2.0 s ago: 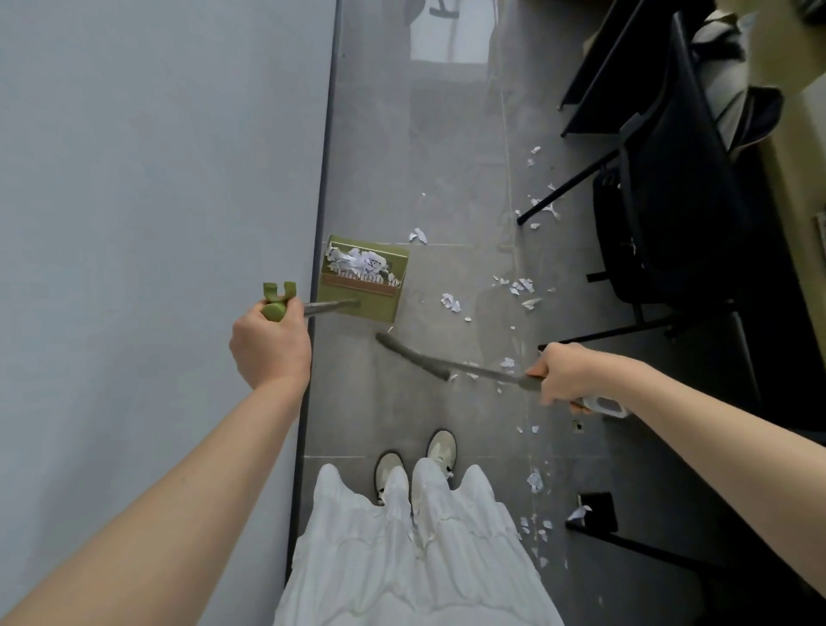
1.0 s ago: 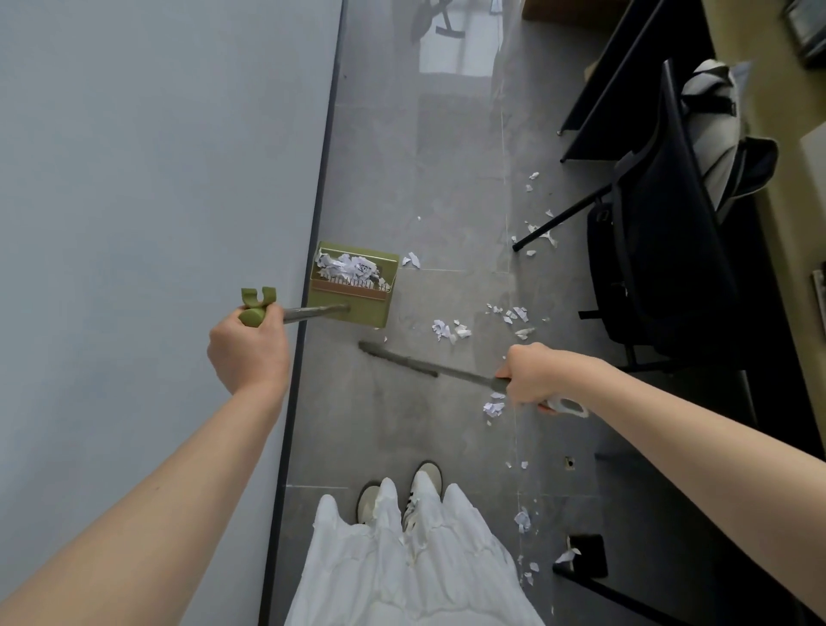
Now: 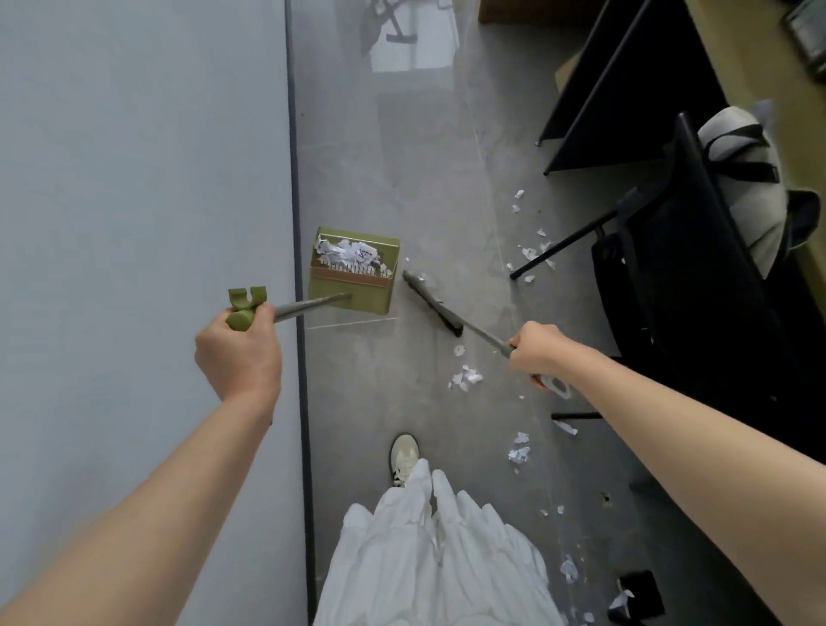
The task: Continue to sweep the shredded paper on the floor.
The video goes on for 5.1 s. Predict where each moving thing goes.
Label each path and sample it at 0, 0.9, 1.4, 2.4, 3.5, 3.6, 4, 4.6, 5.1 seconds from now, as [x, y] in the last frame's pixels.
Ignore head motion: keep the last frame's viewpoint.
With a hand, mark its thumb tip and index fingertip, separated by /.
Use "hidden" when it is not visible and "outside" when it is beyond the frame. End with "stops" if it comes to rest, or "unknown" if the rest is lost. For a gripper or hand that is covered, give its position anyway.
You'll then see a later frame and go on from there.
green long-handled dustpan: [352, 276] [392, 237] [385, 209] [388, 70] [453, 49] [450, 48] [444, 47] [430, 70] [426, 108]
gray broom with white loop handle: [480, 333] [527, 333] [506, 290] [519, 146] [563, 93] [560, 85] [577, 82] [530, 109] [527, 155]
left hand: [264, 304]/[258, 336] [310, 247]/[311, 271] [313, 218]/[315, 242] [328, 54]/[325, 76] [397, 36]/[393, 44] [395, 35]/[392, 43] [392, 33]/[388, 42] [380, 53]/[378, 61] [378, 90]/[374, 103]
right hand: [522, 362]/[518, 363] [613, 354]/[589, 343] [557, 301]/[552, 305] [547, 149]/[548, 151] [566, 111]/[567, 106] [571, 100]/[572, 94] [585, 96]/[586, 107] [549, 129]/[545, 141] [557, 172]/[549, 179]

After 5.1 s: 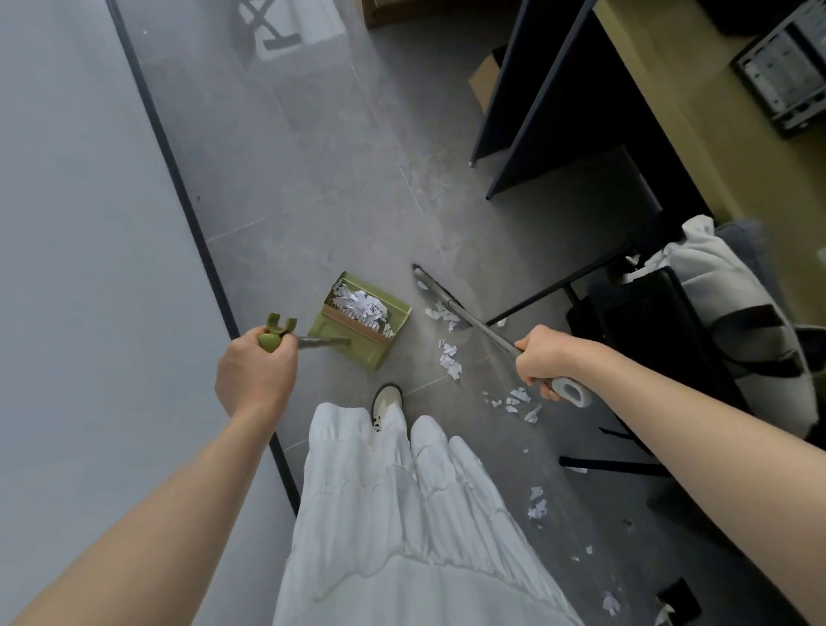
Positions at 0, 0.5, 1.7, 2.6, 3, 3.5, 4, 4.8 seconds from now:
green long-handled dustpan: [355, 325] [392, 430] [382, 578] [449, 591] [456, 609] outside outside outside
gray broom with white loop handle: [490, 334] [549, 416] [512, 513] [635, 502] [619, 510] [587, 614] outside [527, 608]
left hand: [287, 332]/[286, 346] [309, 443]/[304, 455] [292, 603]/[293, 619] [366, 609]/[363, 622] [381, 625]/outside outside outside outside
right hand: [537, 376]/[523, 351] [605, 455]/[577, 416] [595, 578]/[559, 530] [671, 552]/[674, 544] [653, 563]/[656, 554] outside outside outside

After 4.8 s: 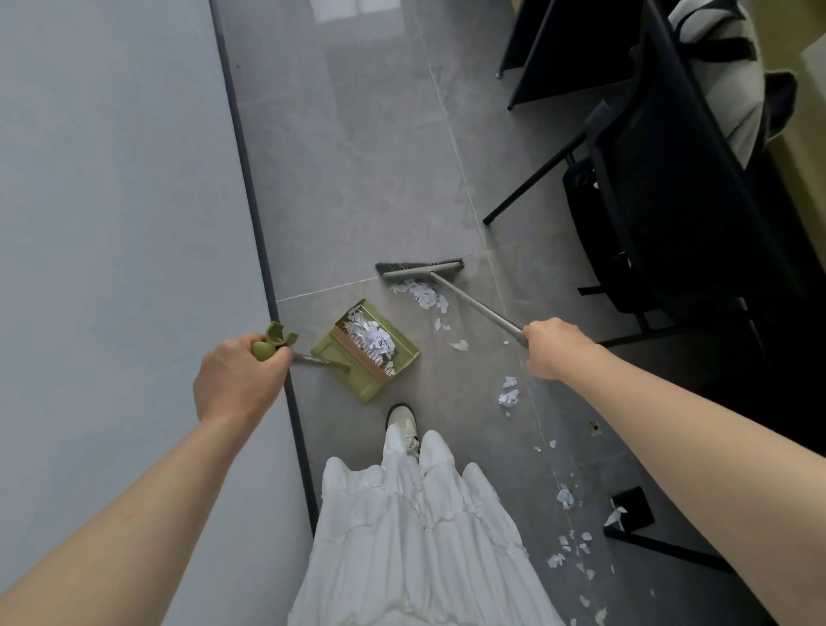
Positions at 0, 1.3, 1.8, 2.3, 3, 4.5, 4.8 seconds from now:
green long-handled dustpan: [360, 354] [519, 462] [500, 446] [479, 454] [480, 458] [530, 374] [513, 372]
gray broom with white loop handle: [475, 305] [674, 466] [602, 488] [614, 490] [604, 527] [703, 545] [693, 495]
left hand: [284, 343]/[281, 360] [453, 427]/[444, 440] [444, 409]/[435, 415] [423, 427]/[418, 435] [420, 423]/[415, 439] [460, 333]/[449, 344] [428, 334]/[418, 348]
right hand: [545, 353]/[535, 348] [701, 517]/[716, 556] [627, 540]/[637, 559] [661, 554]/[657, 574] [654, 589]/[669, 623] [719, 591]/[738, 604] [721, 552]/[739, 567]

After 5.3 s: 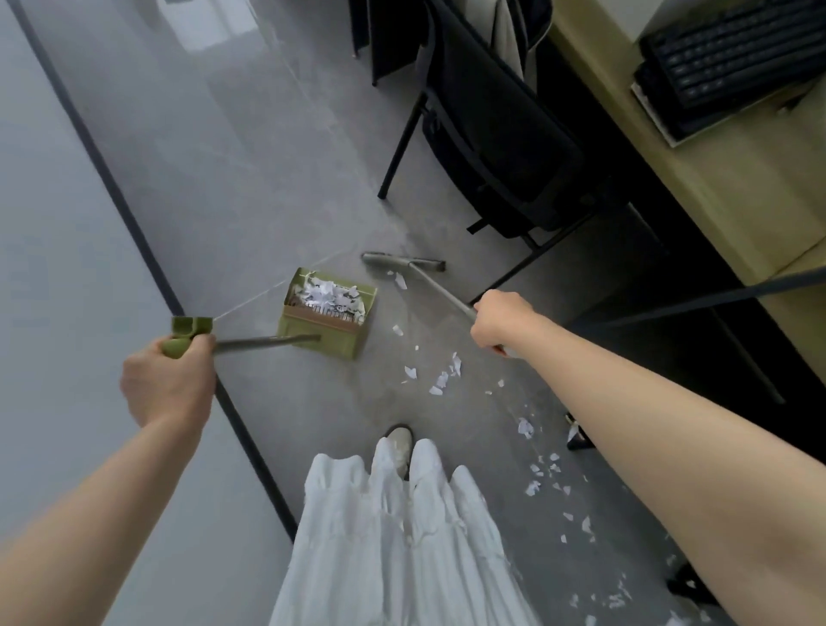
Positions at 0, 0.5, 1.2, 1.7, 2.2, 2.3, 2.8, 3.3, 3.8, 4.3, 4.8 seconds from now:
green long-handled dustpan: [324, 318] [347, 399] [429, 574] [382, 603] [393, 622] [405, 618] [448, 603] [498, 575] [548, 575] [549, 580] [538, 594]
gray broom with white loop handle: [452, 298] [492, 361] [599, 526] [540, 534] [594, 562] [604, 548] [633, 624] [717, 612] outside outside outside
left hand: [205, 333]/[205, 354] [237, 435]/[239, 460] outside outside outside outside outside [407, 603]/[399, 609] [458, 595]/[447, 605] [456, 609]/[449, 614] outside
right hand: [487, 331]/[481, 329] [565, 393]/[545, 365] [713, 569]/[666, 523] [633, 585]/[603, 546] outside/[681, 590] [702, 625]/[682, 591] outside outside outside outside outside

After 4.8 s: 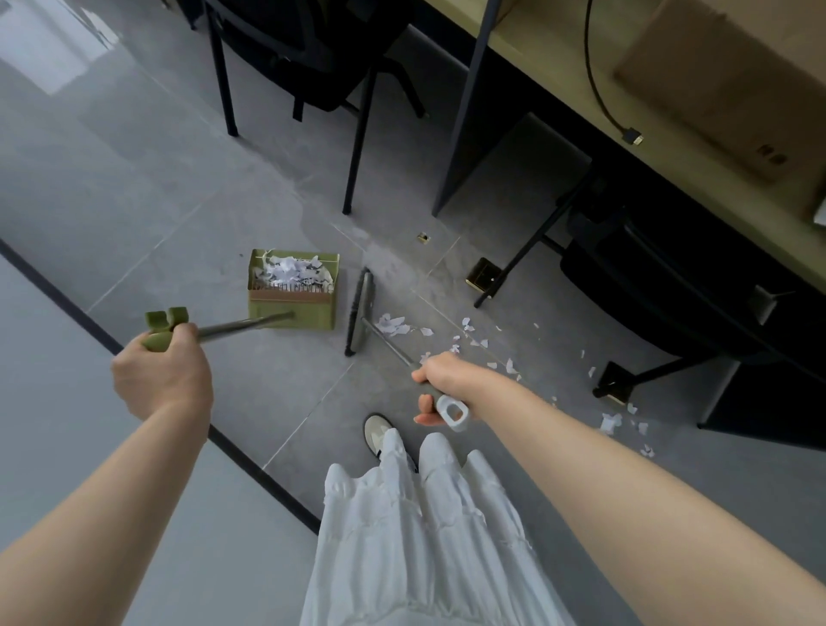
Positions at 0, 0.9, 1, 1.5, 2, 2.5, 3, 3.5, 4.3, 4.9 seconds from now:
green long-handled dustpan: [292, 296] [478, 418] [494, 431] [495, 442] [494, 447] [517, 450] [553, 454] [563, 450] [544, 463] [607, 497]
gray broom with white loop handle: [400, 354] [618, 477] [633, 487] [615, 463] [683, 477] [685, 443] [712, 482] [725, 473] [691, 503] [685, 536]
left hand: [184, 322]/[190, 338] [396, 457]/[390, 466] [408, 471]/[402, 480] [408, 475]/[407, 492] [415, 458]/[411, 474] [439, 456]/[436, 473] [478, 444]/[467, 451] [481, 442]/[467, 440] [470, 448]/[460, 464] [552, 492]/[535, 501]
right hand: [419, 379]/[414, 380] [650, 513]/[648, 514] [667, 517]/[658, 509] [648, 496]/[648, 492] [725, 513]/[729, 521] [705, 478]/[698, 471] [757, 521]/[765, 531] [750, 521]/[746, 520] [715, 541]/[723, 541] [707, 573]/[707, 573]

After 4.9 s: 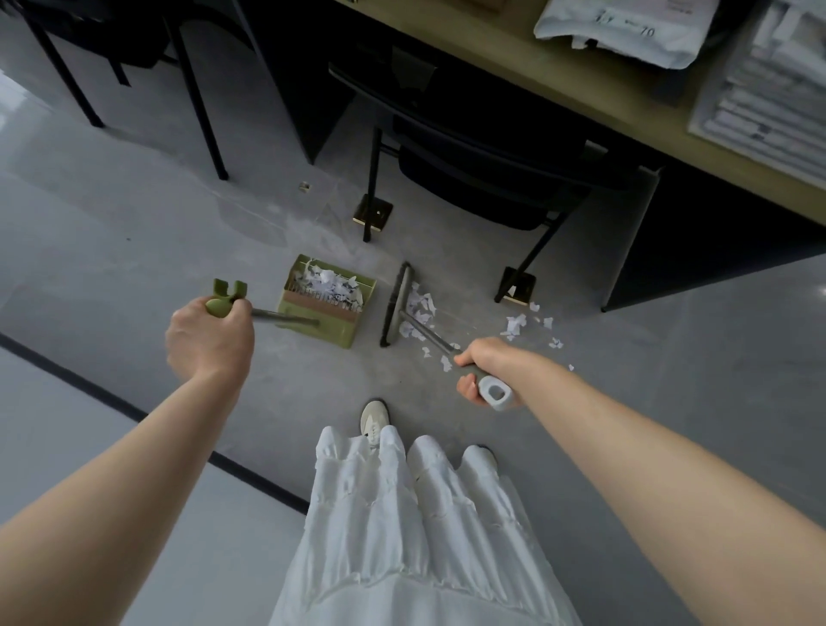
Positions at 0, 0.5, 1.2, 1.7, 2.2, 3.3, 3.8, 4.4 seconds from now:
green long-handled dustpan: [324, 306] [428, 373] [414, 436] [401, 441] [439, 437] [565, 403] [598, 407] [655, 414]
gray broom with white loop handle: [439, 342] [559, 417] [552, 474] [562, 507] [600, 470] [713, 463] [684, 443] [762, 516]
left hand: [239, 298]/[238, 315] [341, 391]/[342, 405] [322, 461]/[328, 472] [317, 452]/[325, 468] [354, 444]/[360, 459] [489, 408]/[479, 423] [523, 410]/[513, 423] [592, 401]/[580, 413]
right hand: [459, 369]/[462, 370] [589, 455]/[599, 460] [589, 503]/[587, 504] [608, 551]/[614, 555] [624, 501]/[626, 504] [732, 479]/[736, 481] [705, 477]/[712, 482] [819, 574]/outside

